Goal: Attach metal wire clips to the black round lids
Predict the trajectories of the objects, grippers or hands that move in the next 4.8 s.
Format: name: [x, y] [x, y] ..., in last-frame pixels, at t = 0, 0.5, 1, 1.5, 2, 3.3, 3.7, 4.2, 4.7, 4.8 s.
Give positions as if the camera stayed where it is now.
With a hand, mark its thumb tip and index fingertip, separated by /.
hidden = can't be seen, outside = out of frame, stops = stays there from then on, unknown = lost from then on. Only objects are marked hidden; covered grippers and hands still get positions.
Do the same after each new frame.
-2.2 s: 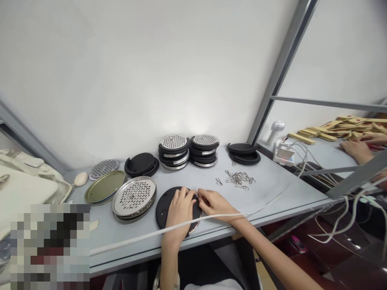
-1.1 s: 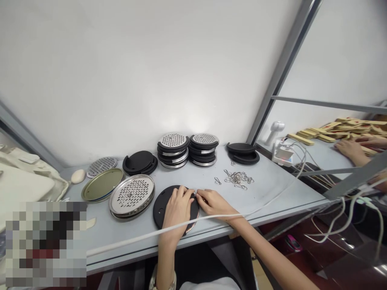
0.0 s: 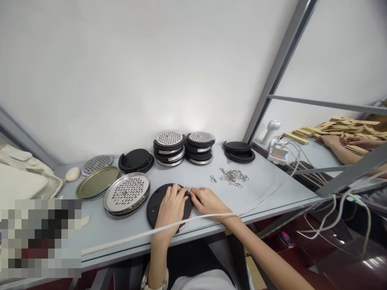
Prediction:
left hand: [185, 196]/[190, 190] [185, 196]/[191, 190] [186, 197]/[192, 189] [187, 197]/[191, 192] [189, 194]/[194, 188] [188, 195]/[195, 182] stops
right hand: [191, 194]/[191, 199] [191, 195]/[189, 196] [191, 195]/[190, 197] [191, 193]/[192, 200] [192, 190]/[191, 194] [193, 191]/[191, 195] [193, 190]/[191, 195] [194, 191]/[190, 194] [194, 191]/[189, 190] [194, 191]/[189, 190]

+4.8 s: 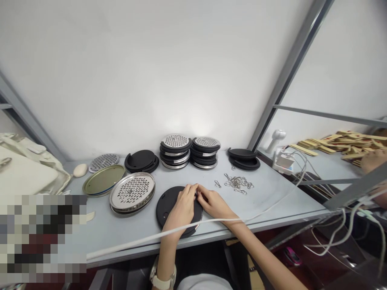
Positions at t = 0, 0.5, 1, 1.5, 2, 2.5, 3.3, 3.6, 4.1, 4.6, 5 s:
right hand: [199, 194]/[194, 193] [198, 194]/[196, 196] stops

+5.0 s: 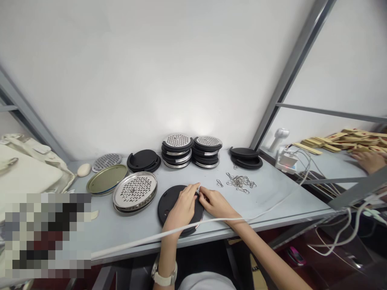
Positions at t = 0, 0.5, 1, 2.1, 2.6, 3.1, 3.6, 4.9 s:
left hand: [195, 196]/[201, 185] [195, 196]/[202, 185] [196, 196]/[204, 186] [195, 196]/[201, 192] [195, 196]/[201, 191] [195, 196]/[202, 194] [195, 197]/[201, 195] [195, 197]/[201, 190]

